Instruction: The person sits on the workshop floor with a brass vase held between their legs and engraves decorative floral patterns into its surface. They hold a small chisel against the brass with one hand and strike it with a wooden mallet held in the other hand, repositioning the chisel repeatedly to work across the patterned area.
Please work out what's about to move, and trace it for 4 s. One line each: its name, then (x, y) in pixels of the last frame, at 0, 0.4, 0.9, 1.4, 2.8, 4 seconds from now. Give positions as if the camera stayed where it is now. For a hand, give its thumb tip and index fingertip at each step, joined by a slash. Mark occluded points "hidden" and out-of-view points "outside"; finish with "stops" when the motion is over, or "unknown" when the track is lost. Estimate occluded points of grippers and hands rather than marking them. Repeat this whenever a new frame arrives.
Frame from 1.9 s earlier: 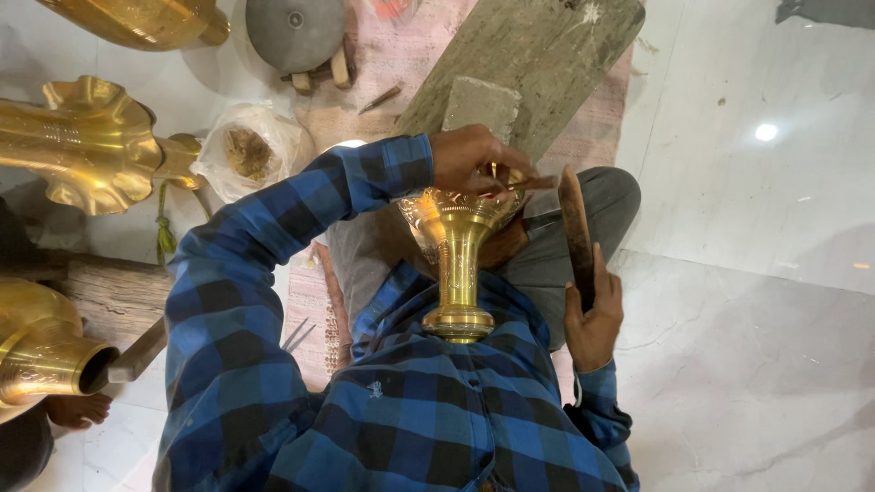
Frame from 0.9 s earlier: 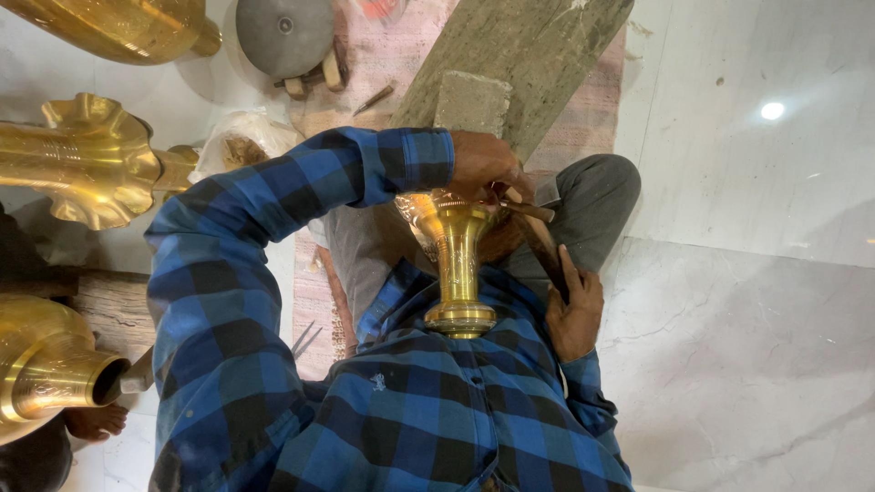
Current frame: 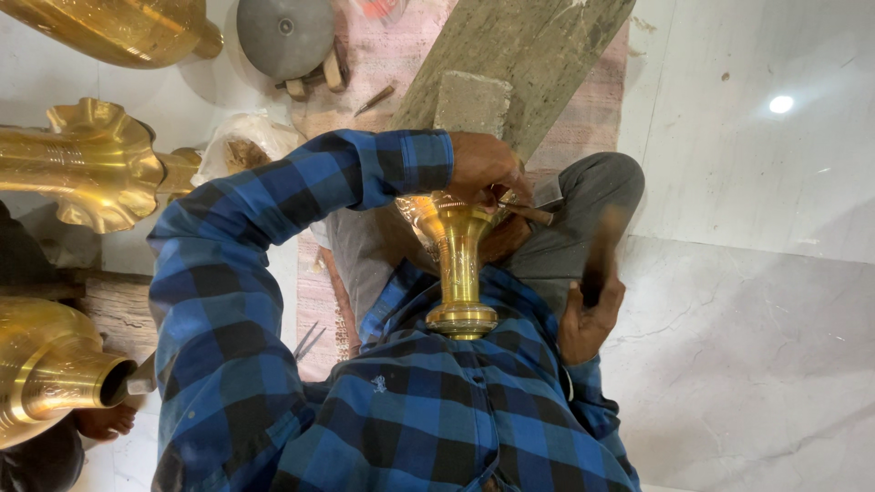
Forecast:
small metal chisel: (526, 212) (529, 212) (529, 209) (530, 207) (524, 197) (522, 187)
flat wooden mallet: (600, 257) (623, 261) (617, 258) (615, 259) (584, 233) (591, 220)
left hand: (492, 212)/(530, 207) (495, 214)/(534, 205) (492, 214)/(531, 205) (494, 210)/(527, 203) (496, 204)/(530, 195) (496, 196)/(524, 180)
right hand: (576, 283)/(608, 258) (579, 287)/(624, 264) (576, 281)/(612, 255) (583, 279)/(621, 254) (586, 275)/(609, 240) (605, 268)/(621, 225)

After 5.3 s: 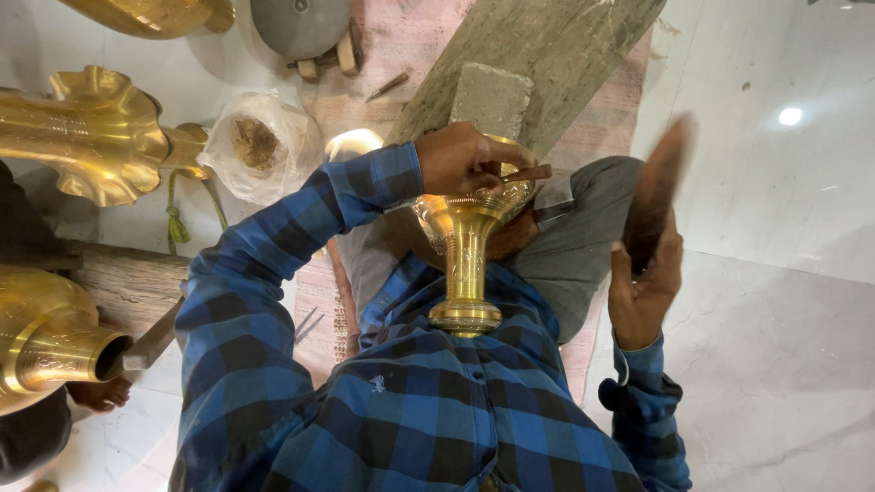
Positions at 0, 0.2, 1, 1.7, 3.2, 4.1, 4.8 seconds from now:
small metal chisel: (526, 174) (526, 172) (524, 171) (520, 168) (490, 132) (507, 150) (502, 146)
flat wooden mallet: (655, 195) (636, 206) (676, 177) (654, 176) (567, 191) (637, 116) (622, 117)
left hand: (502, 189)/(536, 161) (501, 191)/(536, 165) (491, 185)/(533, 160) (492, 180)/(533, 156) (484, 164)/(497, 124) (490, 172)/(512, 132) (491, 174)/(511, 127)
right hand: (624, 242)/(670, 206) (627, 247)/(664, 201) (632, 237)/(686, 191) (625, 231)/(668, 185) (591, 236)/(601, 191) (634, 186)/(659, 120) (646, 174)/(664, 121)

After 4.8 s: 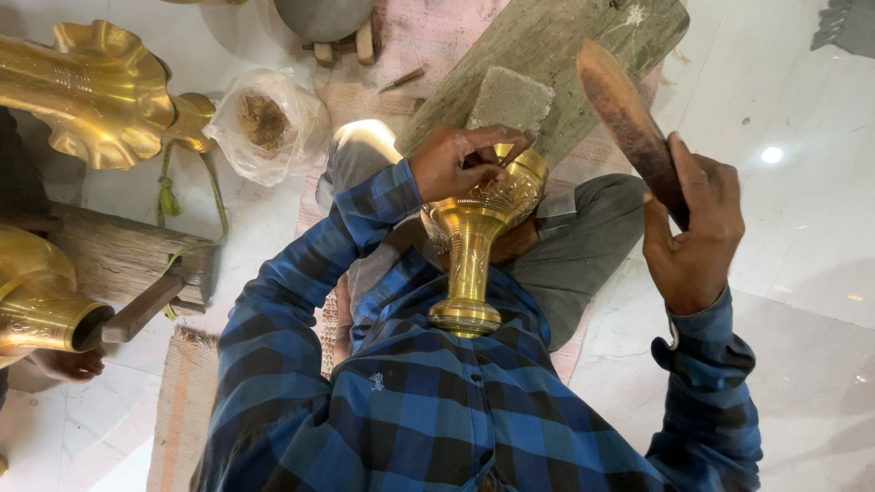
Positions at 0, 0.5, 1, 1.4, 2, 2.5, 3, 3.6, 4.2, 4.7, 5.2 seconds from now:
small metal chisel: (514, 152) (514, 152) (512, 147) (512, 148) (510, 144) (507, 142) (506, 141) (501, 142) (495, 143) (490, 148) (484, 150)
flat wooden mallet: (636, 137) (607, 140) (612, 122) (620, 111) (584, 129) (578, 123) (581, 117) (604, 84) (578, 118) (588, 125) (568, 124)
left hand: (499, 179)/(525, 134) (502, 179)/(526, 131) (501, 176)/(520, 129) (498, 169)/(521, 126) (501, 170)/(516, 126) (502, 169)/(509, 122) (501, 168)/(507, 123) (496, 170)/(500, 122) (497, 170)/(491, 125) (495, 172)/(486, 128) (492, 170)/(482, 135)
right hand: (653, 195)/(677, 146) (644, 192)/(633, 141) (638, 190)/(644, 128) (652, 171)/(667, 109) (648, 170)/(623, 126) (645, 155)/(618, 117) (646, 148)/(614, 110) (646, 156)/(652, 77) (644, 145)/(593, 106) (645, 151)/(589, 108) (641, 142)/(587, 104)

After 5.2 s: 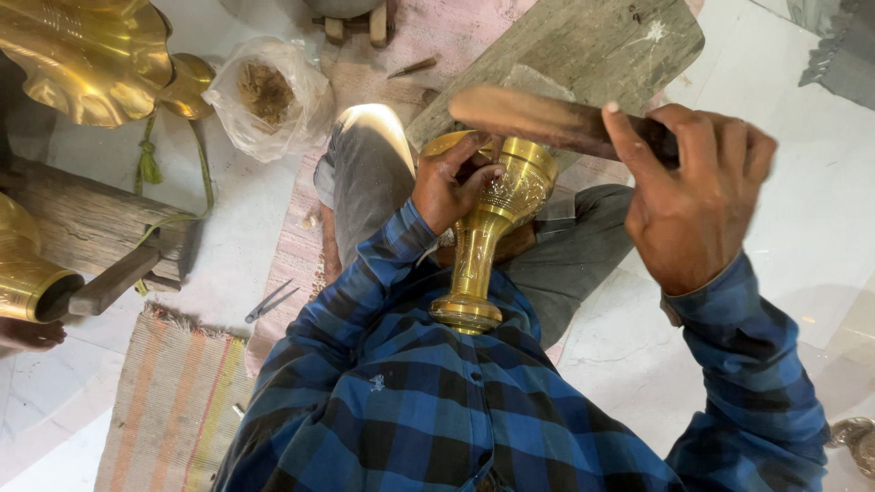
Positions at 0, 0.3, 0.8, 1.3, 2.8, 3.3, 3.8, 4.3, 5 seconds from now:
small metal chisel: (495, 148) (478, 145) (475, 160) (478, 159) (476, 163) (473, 167) (469, 170) hidden hidden
flat wooden mallet: (591, 130) (588, 139) (578, 137) (597, 131) (579, 139) (581, 142) (564, 145) (526, 152) (514, 157)
left hand: (500, 168)/(495, 132) (487, 162)/(481, 128) (490, 176)/(483, 144) (492, 174)/(478, 141) (488, 175)/(476, 147) (484, 177)/(473, 151) (484, 178)/(474, 159) (483, 182)/(471, 167) (483, 185)/(469, 168)
right hand: (658, 154)/(614, 112) (649, 182)/(618, 133) (635, 171)/(601, 134) (649, 170)/(584, 118) (596, 153)/(556, 120) (589, 148)/(547, 119) (577, 153)/(530, 120) (553, 168)/(506, 135) (545, 172)/(501, 140)

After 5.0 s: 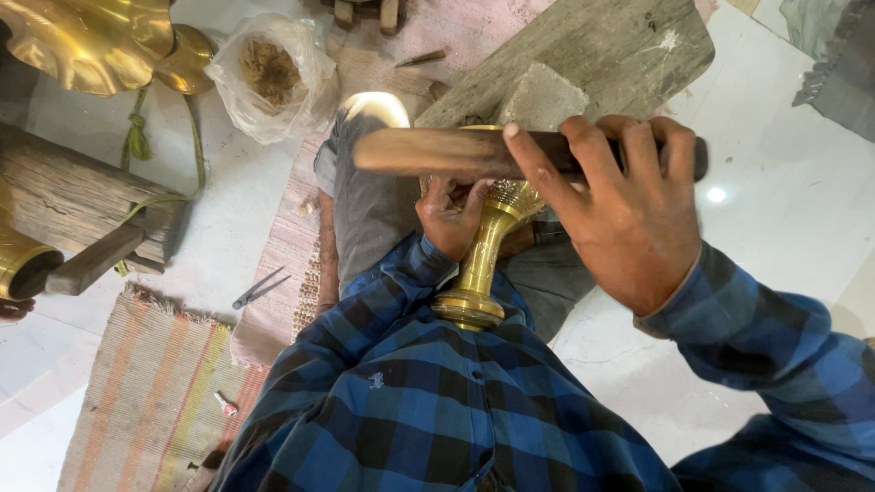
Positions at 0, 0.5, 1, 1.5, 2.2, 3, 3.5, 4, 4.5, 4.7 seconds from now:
flat wooden mallet: (530, 154) (569, 157) (574, 160) (562, 161) (575, 171) (556, 237) (638, 257) (670, 255) (609, 237) (684, 248)
left hand: (487, 182)/(474, 163) (487, 185)/(475, 165) (484, 185)/(472, 169) (482, 186)/(465, 167) (483, 189)/(467, 169) (526, 196)/(570, 191) (521, 203)/(554, 195) (525, 199)/(562, 189) stops
right hand: (560, 172)/(519, 136) (560, 173)/(529, 137) (566, 173)/(533, 140) (550, 179)/(525, 144) (582, 187)/(554, 155) (560, 273)/(585, 241) (607, 287)/(642, 254) (618, 289)/(650, 262) (620, 284)/(655, 251) (621, 282)/(658, 249)

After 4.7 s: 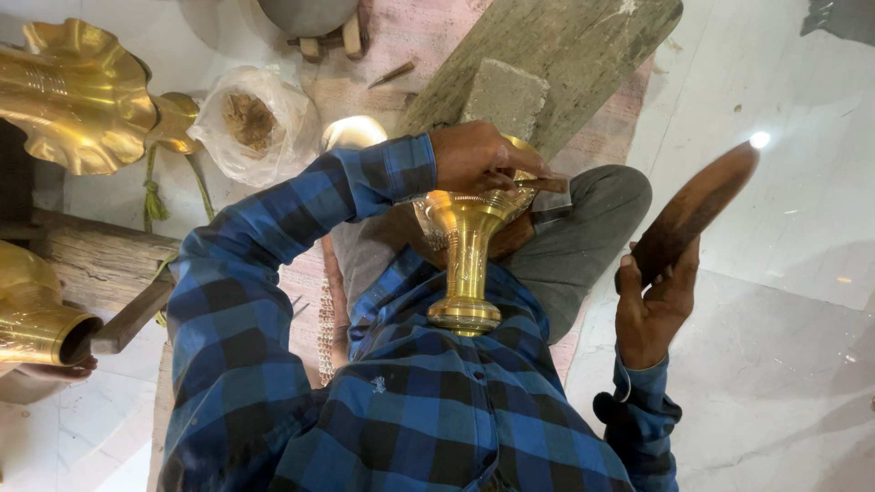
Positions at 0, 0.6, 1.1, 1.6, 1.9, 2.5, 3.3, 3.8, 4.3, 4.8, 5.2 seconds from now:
small metal chisel: (541, 184) (541, 171) (518, 150) (517, 148) (517, 145) (513, 143) (501, 140) (475, 151) (472, 160) stops
flat wooden mallet: (688, 216) (609, 211) (583, 189) (617, 148) (624, 128) (633, 108) (606, 140) (588, 156) (537, 126) (544, 119) (559, 145)
left hand: (516, 195)/(550, 176) (516, 185)/(551, 163) (504, 173)/(530, 141) (508, 173)/(531, 137) (506, 170)/(529, 130) (504, 166)/(524, 124) (503, 162)/(515, 127) (486, 171)/(471, 140) (484, 173)/(473, 153) (483, 175)/(474, 154) (478, 177)/(475, 165)
right hand: (629, 261)/(658, 222) (623, 262)/(640, 213) (616, 231)/(617, 188) (665, 188)/(658, 133) (659, 189)/(668, 127) (660, 169)/(649, 110) (660, 179)/(635, 137) (637, 179)/(602, 148) (617, 157)/(563, 117) (635, 151)/(578, 107) (627, 156)/(569, 122)

